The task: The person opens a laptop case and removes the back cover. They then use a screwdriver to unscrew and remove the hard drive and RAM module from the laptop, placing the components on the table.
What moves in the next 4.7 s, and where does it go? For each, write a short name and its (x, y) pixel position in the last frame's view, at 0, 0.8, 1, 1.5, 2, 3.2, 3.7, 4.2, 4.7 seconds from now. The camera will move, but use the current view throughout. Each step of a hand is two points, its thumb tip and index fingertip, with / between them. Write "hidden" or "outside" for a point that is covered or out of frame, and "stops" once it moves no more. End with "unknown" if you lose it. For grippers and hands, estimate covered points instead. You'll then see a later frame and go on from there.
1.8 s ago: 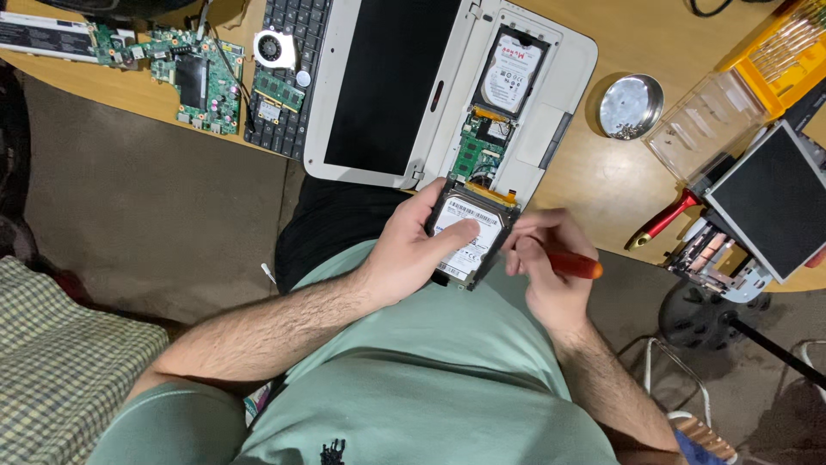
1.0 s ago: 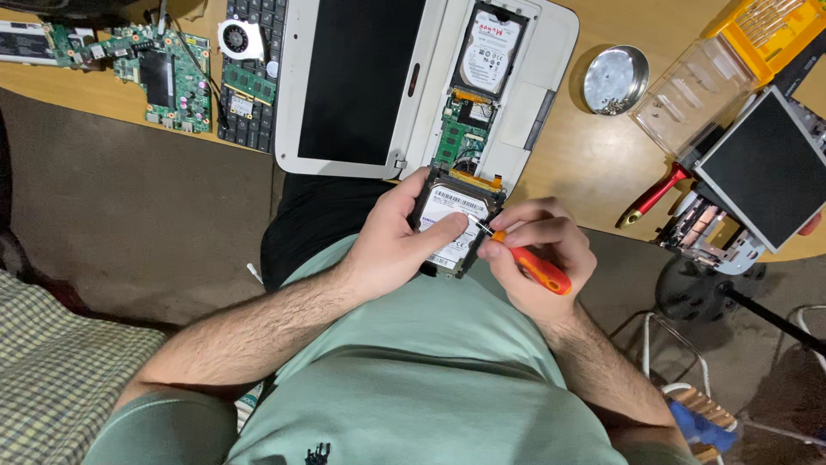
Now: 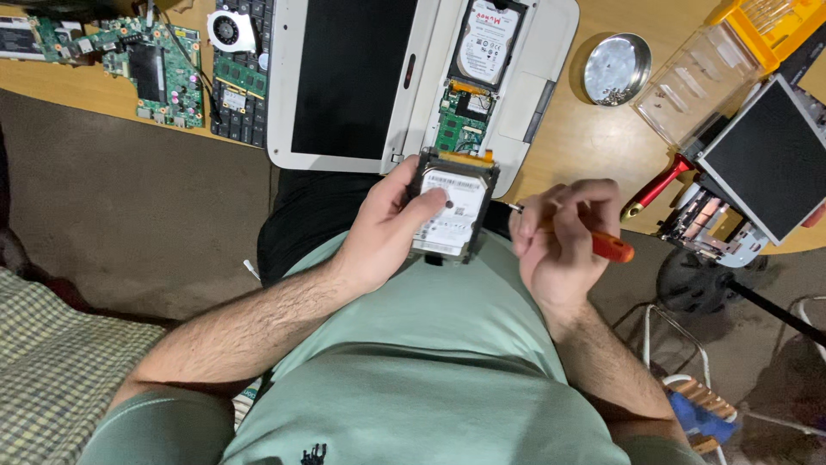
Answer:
Samsung hard drive in black caddy: (450, 208) (466, 207) (472, 194) (310, 159) outside outside outside outside outside
red-orange screwdriver: (583, 236) (550, 229) (550, 221) (501, 230) (491, 202) (496, 171) (517, 181) (570, 147) (567, 122)
white laptop: (422, 75) (422, 75) (422, 75) (422, 75) (422, 75) (422, 75) (422, 75) (421, 71) (402, 28)
left hand: (447, 199)/(457, 183) (448, 196)/(471, 183) (452, 199)/(470, 163) (371, 225)/(274, 111) (260, 45)/outside outside outside (319, 181)/(298, 150) (273, 97)/(258, 67)
right hand: (564, 210)/(564, 214) (504, 201)/(507, 211) (505, 197)/(515, 203) (477, 223)/(464, 216) (463, 196)/(467, 160) (462, 170)/(461, 167) (480, 168)/(482, 154) (551, 140)/(543, 128) (549, 120)/(564, 95)

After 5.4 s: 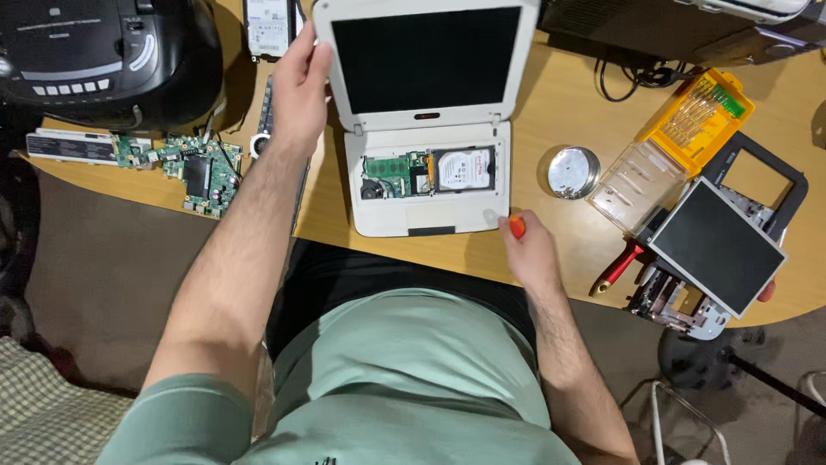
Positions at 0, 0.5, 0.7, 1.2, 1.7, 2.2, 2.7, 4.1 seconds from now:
red-orange screwdriver: (518, 227) (513, 246) (540, 248) (520, 224) (514, 223) (515, 225) (516, 226) (497, 211)
left hand: (326, 50)/(322, 17) (385, 127)/(359, 84) (458, 244)/(460, 230) (472, 251)/(483, 229) (472, 250)/(483, 227) (472, 251)/(482, 226) (472, 251)/(481, 227) (470, 257)/(480, 236)
right hand: (505, 224)/(508, 233) (495, 243)/(510, 265) (538, 236)/(525, 249) (503, 219)/(510, 221) (502, 218)/(507, 217) (505, 222)/(507, 218) (502, 222)/(506, 218) (494, 220)/(493, 201)

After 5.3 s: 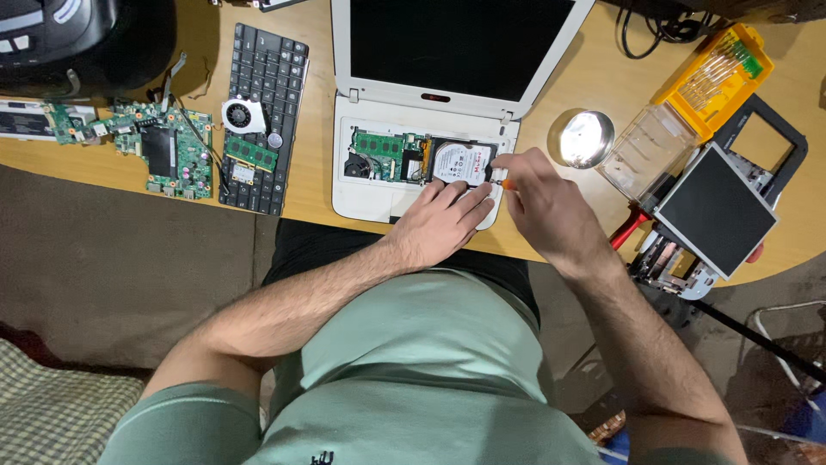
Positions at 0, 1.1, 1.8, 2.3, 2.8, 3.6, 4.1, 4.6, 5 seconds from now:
red-orange screwdriver: (510, 186) (520, 192) (531, 219) (534, 229) (529, 224) (527, 224) (528, 228) (539, 220) (535, 178)
left hand: (475, 233)/(490, 207) (481, 234)/(491, 205) (491, 180)/(491, 185) (494, 178)/(498, 182) (494, 180)/(496, 177) (488, 180)/(486, 174) (583, 148)/(579, 149) (452, 198)/(446, 198) (483, 215)/(495, 186)
right hand: (510, 195)/(503, 171) (510, 198)/(516, 186) (520, 217)/(531, 211) (525, 225)/(536, 220) (525, 221)/(536, 218) (520, 222)/(532, 218) (514, 225)/(525, 222) (530, 220)/(537, 218) (522, 177)/(529, 175)

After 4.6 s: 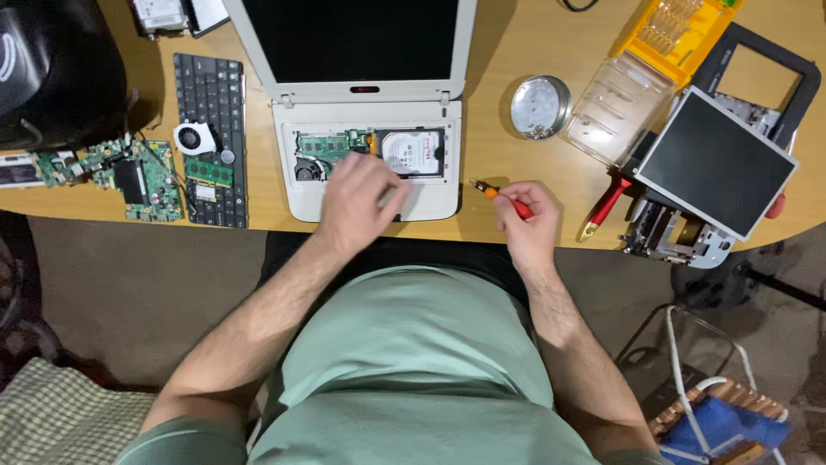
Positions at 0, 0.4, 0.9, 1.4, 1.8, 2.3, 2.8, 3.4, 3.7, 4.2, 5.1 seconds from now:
red-orange screwdriver: (507, 201) (486, 158) (481, 158) (468, 148) (453, 139) (448, 134) (452, 133) (459, 132) (456, 130) (454, 137) (499, 180)
left hand: (404, 191)/(398, 192) (439, 204)/(446, 173) (439, 205)/(445, 173) (440, 205)/(448, 171) (440, 207)/(448, 172) (441, 208)/(449, 172) (441, 208)/(450, 172) (441, 209)/(449, 174) (441, 208)/(449, 174) (440, 207)/(447, 173) (450, 146)/(446, 141)
right hand: (498, 203)/(504, 200) (473, 159)/(479, 156) (474, 158)/(479, 157) (448, 156)/(462, 148) (448, 150)/(445, 126) (447, 138)/(450, 131) (449, 142)/(454, 118) (458, 141)/(451, 127) (451, 139)/(454, 127) (433, 146)/(451, 121) (489, 178)/(498, 176)

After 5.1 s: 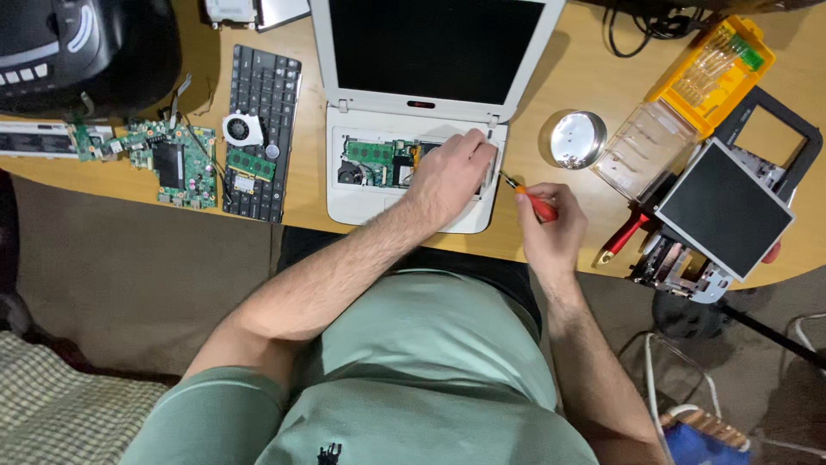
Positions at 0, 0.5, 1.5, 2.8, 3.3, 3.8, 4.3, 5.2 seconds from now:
red-orange screwdriver: (533, 201) (534, 211) (525, 227) (442, 195) (440, 196) (417, 184) (414, 185) (420, 179)
left hand: (490, 164)/(488, 159) (491, 157)/(492, 154) (513, 247)/(498, 245) (407, 215)/(408, 203) (406, 215)/(408, 201) (407, 216)/(409, 201) (408, 216)/(409, 203) (419, 223)/(417, 201)
right hand: (524, 199)/(532, 197) (527, 210)/(539, 210) (516, 224)/(523, 221) (436, 198)/(432, 194) (438, 198)/(434, 196) (413, 182)/(414, 174) (404, 201)/(404, 175) (415, 188)/(413, 173)

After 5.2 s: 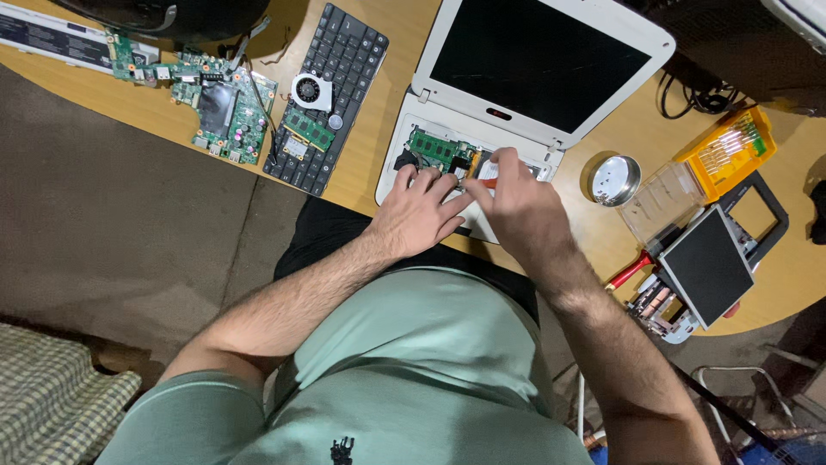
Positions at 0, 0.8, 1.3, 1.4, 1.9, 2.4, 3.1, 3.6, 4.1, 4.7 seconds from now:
red-orange screwdriver: (488, 183) (490, 191) (497, 194) (503, 196) (520, 211) (531, 253) (542, 230) (518, 170) (516, 166) (512, 162)
left hand: (466, 224)/(469, 203) (469, 229)/(474, 199) (466, 224)/(467, 202) (465, 220)/(461, 205) (479, 199)/(475, 200) (623, 201)/(612, 196) (502, 232)/(491, 222) (483, 221)/(487, 184) stops
right hand: (480, 191)/(483, 176) (483, 196)/(485, 194) (496, 198)/(495, 192) (497, 199)/(499, 192) (516, 212)/(515, 209) (529, 253)/(528, 251) (542, 231)/(541, 226) (507, 173)/(511, 167) (503, 172)/(510, 165) (501, 162)/(508, 160)

